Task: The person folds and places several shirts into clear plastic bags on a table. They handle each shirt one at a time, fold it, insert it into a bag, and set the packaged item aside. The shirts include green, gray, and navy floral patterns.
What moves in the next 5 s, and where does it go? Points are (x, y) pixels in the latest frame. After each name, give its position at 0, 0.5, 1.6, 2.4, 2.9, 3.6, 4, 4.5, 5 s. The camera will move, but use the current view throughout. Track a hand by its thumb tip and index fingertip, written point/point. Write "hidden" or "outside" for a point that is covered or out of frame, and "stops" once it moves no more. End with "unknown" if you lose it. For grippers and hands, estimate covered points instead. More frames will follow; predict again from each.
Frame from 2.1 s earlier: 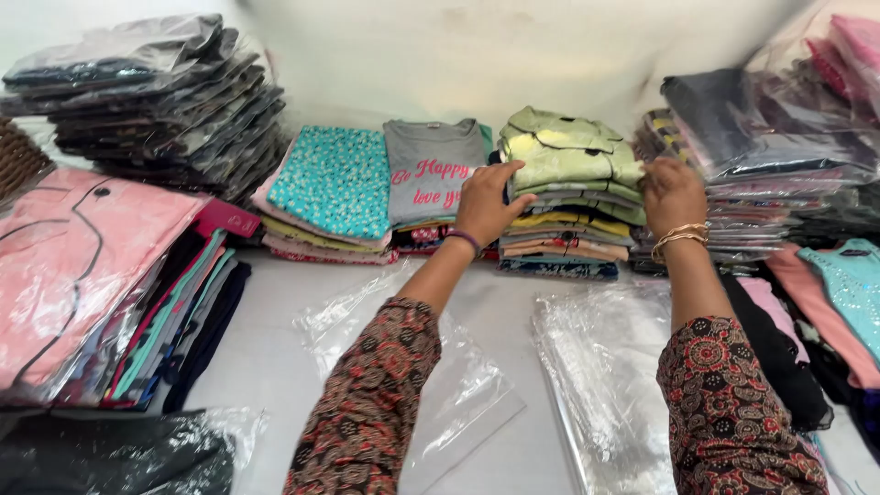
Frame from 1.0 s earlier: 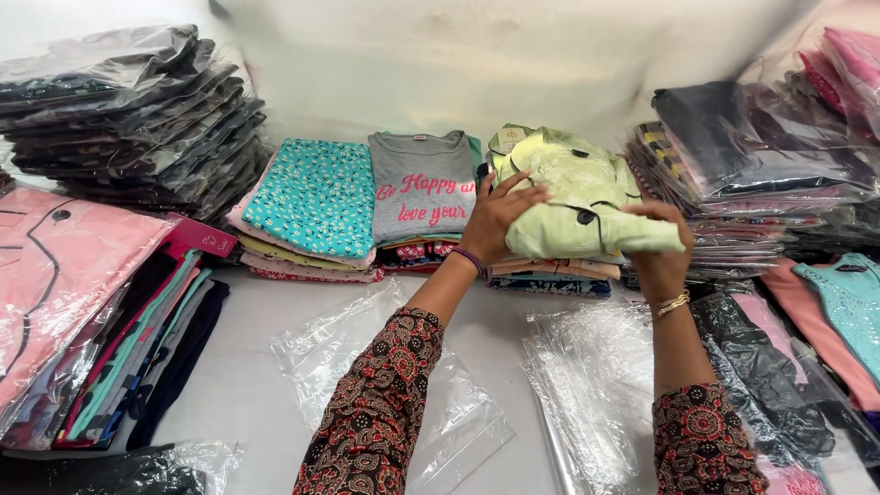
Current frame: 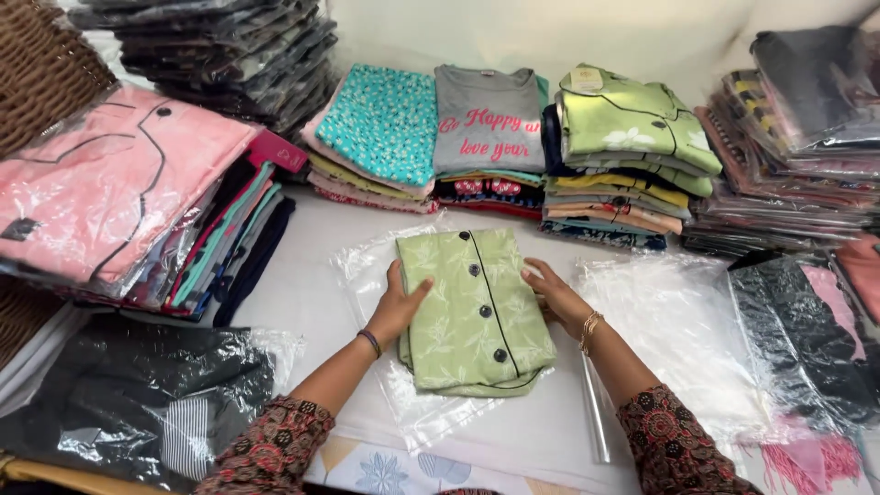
light green leaf-print shirt: (472, 309) (474, 298) (529, 371) (512, 376) (493, 391) (499, 313) (474, 310) (470, 316) (449, 315)
clear plastic bag: (406, 337) (406, 337) (391, 306) (397, 293) (417, 305) (413, 276) (437, 314) (456, 314) (446, 315)
left hand: (432, 282)/(397, 260) (508, 380)/(494, 344) (466, 340)/(462, 335) (474, 310)/(470, 310) (510, 320)/(505, 316) (529, 337)/(536, 310) (521, 350)/(523, 328) (390, 290)/(374, 277) (377, 307)/(365, 272)
right hand: (523, 267)/(518, 265) (451, 314)/(466, 302) (555, 382)/(530, 360) (533, 388)/(514, 373) (513, 380)/(497, 340) (528, 306)/(521, 302) (503, 315)/(494, 287) (484, 295)/(478, 295) (441, 313)/(455, 293)

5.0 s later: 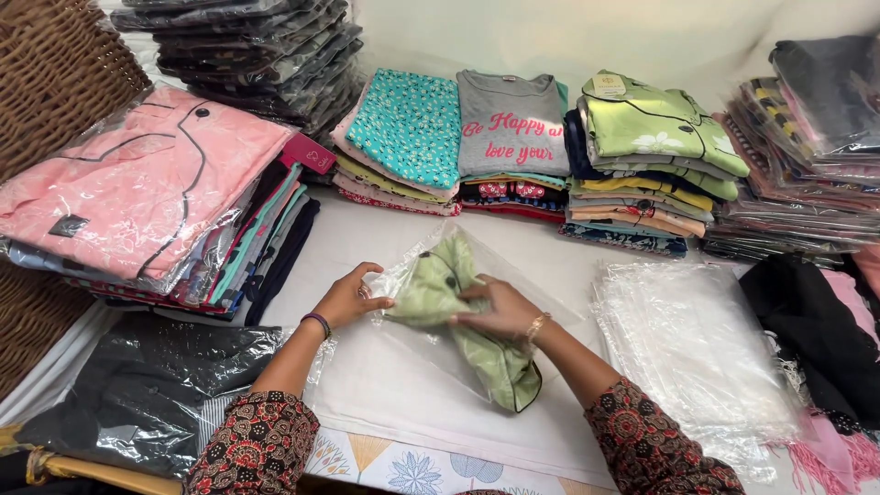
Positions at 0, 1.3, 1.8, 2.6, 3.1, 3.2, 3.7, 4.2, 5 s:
light green leaf-print shirt: (465, 313) (473, 314) (448, 295) (444, 308) (442, 297) stops
clear plastic bag: (465, 313) (473, 314) (455, 302) (451, 311) (447, 303) (445, 299) (444, 298) (443, 297) (448, 303)
left hand: (393, 306)/(380, 272) (367, 290)/(374, 271) (357, 281)/(364, 267) (375, 285)/(365, 258) (429, 285)/(418, 248) (434, 293)/(425, 254) (481, 356)/(485, 306) (462, 342)/(467, 305) (460, 340)/(463, 304)
right hand: (457, 311)/(470, 292) (492, 378)/(469, 354) (422, 339)/(410, 296) (470, 404)/(430, 387) (421, 361)/(411, 328) (441, 392)/(421, 358) (541, 350)/(543, 348) (513, 354)/(535, 319) (498, 388)/(480, 377)

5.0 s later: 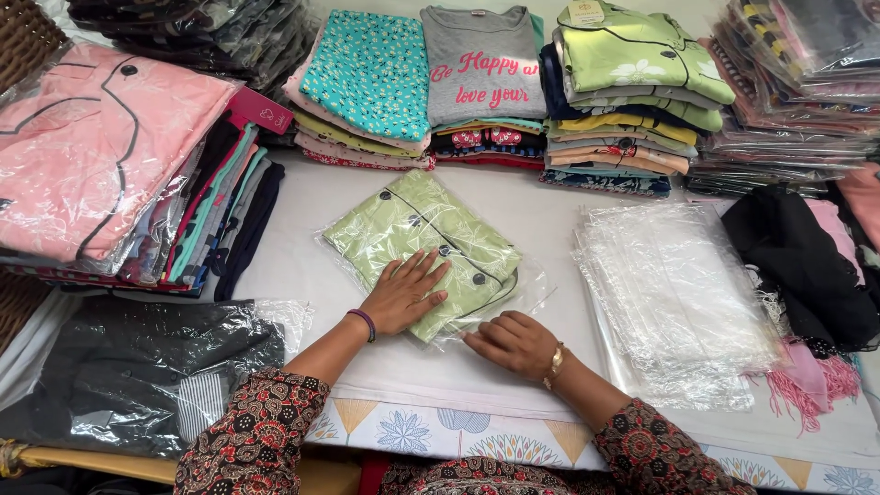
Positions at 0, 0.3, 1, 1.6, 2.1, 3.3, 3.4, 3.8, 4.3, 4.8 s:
light green leaf-print shirt: (422, 253) (426, 253) (423, 256) (439, 265) (449, 256) (230, 26) (103, 21) (72, 137) (127, 151) (127, 151)
clear plastic bag: (429, 261) (433, 268) (430, 270) (439, 268) (449, 256) (230, 26) (103, 21) (72, 137) (127, 151) (127, 151)
left hand: (444, 298)/(446, 261) (458, 325)/(457, 263) (429, 369)/(453, 339) (440, 373)/(429, 374) (470, 373)/(482, 335) outside outside outside (56, 146)/(32, 171) (597, 234)/(588, 216)
right hand: (485, 341)/(466, 332) (505, 358)/(494, 331) (557, 284)/(531, 270) (541, 281)/(536, 282) (538, 274)/(547, 272) (551, 286)/(547, 270) (547, 290)/(542, 273) (544, 292)/(537, 274) (662, 243)/(671, 211) (665, 94)/(679, 61)

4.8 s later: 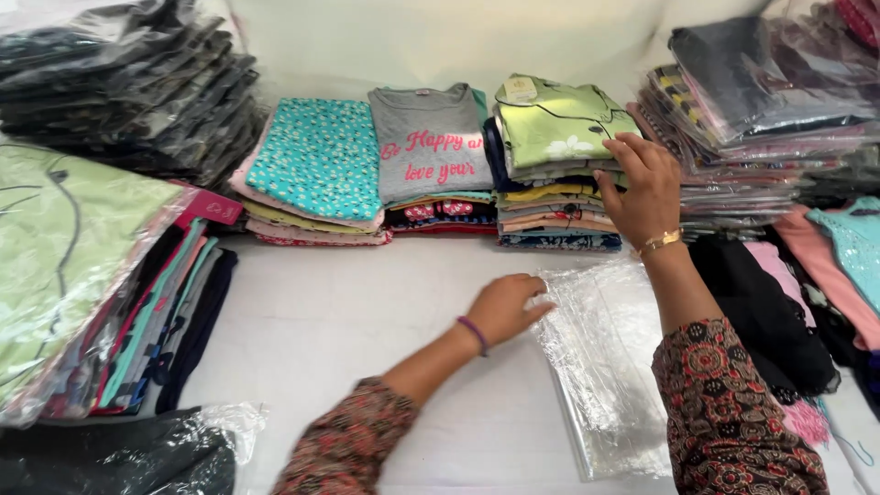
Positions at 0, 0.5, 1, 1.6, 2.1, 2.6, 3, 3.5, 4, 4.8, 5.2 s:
green shirt with white flowers: (564, 124) (564, 124) (564, 124) (564, 124) (564, 124) (564, 124) (564, 124) (564, 124) (574, 123) (582, 146) (588, 191)
clear plastic bag: hidden (611, 360) (691, 327) (623, 271) (412, 296) (388, 319) (367, 331) stops
left hand: (553, 307)/(543, 288) (583, 331)/(569, 279) (597, 348)/(596, 305) (456, 257)/(483, 237) (349, 300)/(347, 293) (302, 284)/(268, 280) (434, 335)/(403, 286) (453, 265)/(418, 212) (540, 164)/(529, 123) (533, 179)/(542, 140) (532, 191)/(548, 159)
right hand: (599, 172)/(607, 143) (609, 323)/(615, 289) (798, 203)/(787, 186) (786, 306)/(735, 287) (566, 268)/(549, 265) (465, 369)/(444, 347) (471, 375)/(456, 345) (573, 349)/(561, 302) (638, 160)/(644, 133) (628, 152)/(619, 133) (626, 174)/(622, 149)

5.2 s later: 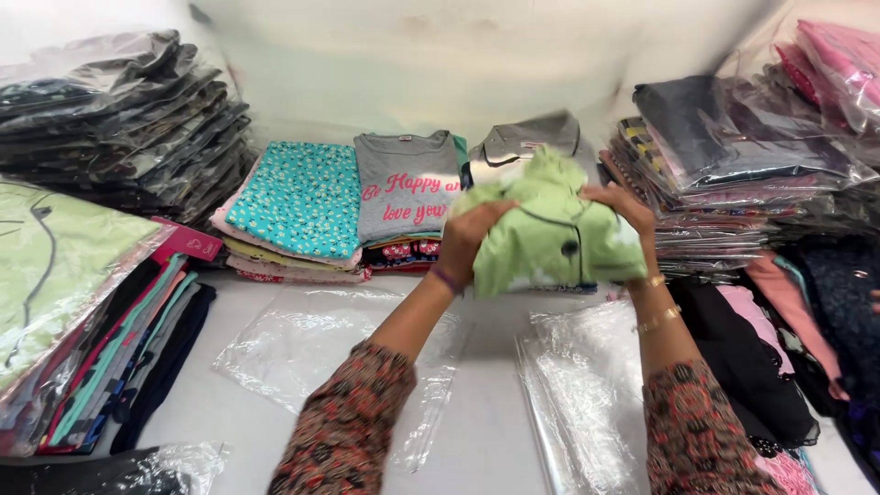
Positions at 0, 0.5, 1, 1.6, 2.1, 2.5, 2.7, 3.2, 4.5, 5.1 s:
green shirt with white flowers: (553, 231) (423, 362) (427, 362) (555, 336) (492, 429) (468, 413) (482, 401) (439, 383) (394, 360) (381, 363)
clear plastic bag: (337, 360) (337, 360) (337, 360) (347, 363) (348, 353) (332, 370) (344, 372) (337, 369) (389, 361) (383, 368)
left hand: (500, 230)/(514, 200) (395, 346)/(391, 336) (460, 434)/(454, 394) (441, 380)/(423, 363) (415, 367)/(418, 363) (434, 383)/(436, 380) (434, 389)/(434, 387) (495, 418)/(493, 409) (298, 335)/(296, 315) (320, 332)/(304, 301)
right hand: (589, 216)/(584, 193) (454, 321)/(459, 302) (413, 361)/(425, 340) (586, 341)/(569, 311) (517, 424)/(494, 407) (490, 413)/(485, 409) (494, 396)/(479, 382) (458, 395)/(458, 359) (402, 388)/(374, 361) (428, 430)/(401, 390)

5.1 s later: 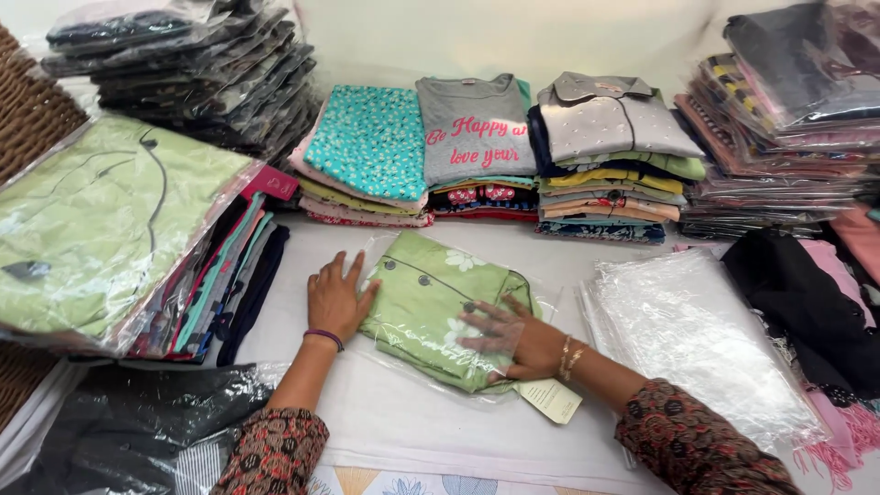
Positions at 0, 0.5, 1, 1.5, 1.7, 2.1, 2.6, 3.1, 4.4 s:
green shirt with white flowers: (443, 309) (414, 298) (419, 295) (419, 295) (419, 295) (416, 295) (411, 302) (434, 317) (456, 308)
clear plastic bag: (448, 312) (418, 302) (427, 304) (432, 304) (431, 303) (426, 304) (422, 313) (439, 328) (454, 323)
left hand: (377, 282)/(360, 252) (464, 382)/(456, 305) (488, 364)/(475, 350) (485, 351)/(476, 352) (484, 352)/(475, 353) (491, 365)/(481, 341) (417, 413)/(447, 379) (387, 392)/(406, 340) (488, 405)/(479, 374)
right hand: (487, 374)/(458, 337) (507, 312)/(489, 293) (531, 351)/(535, 351) (524, 344)/(514, 345) (533, 331)/(528, 332) (520, 336)/(511, 324) (560, 301)/(536, 292) (544, 344)/(519, 336) (548, 379)/(542, 374)

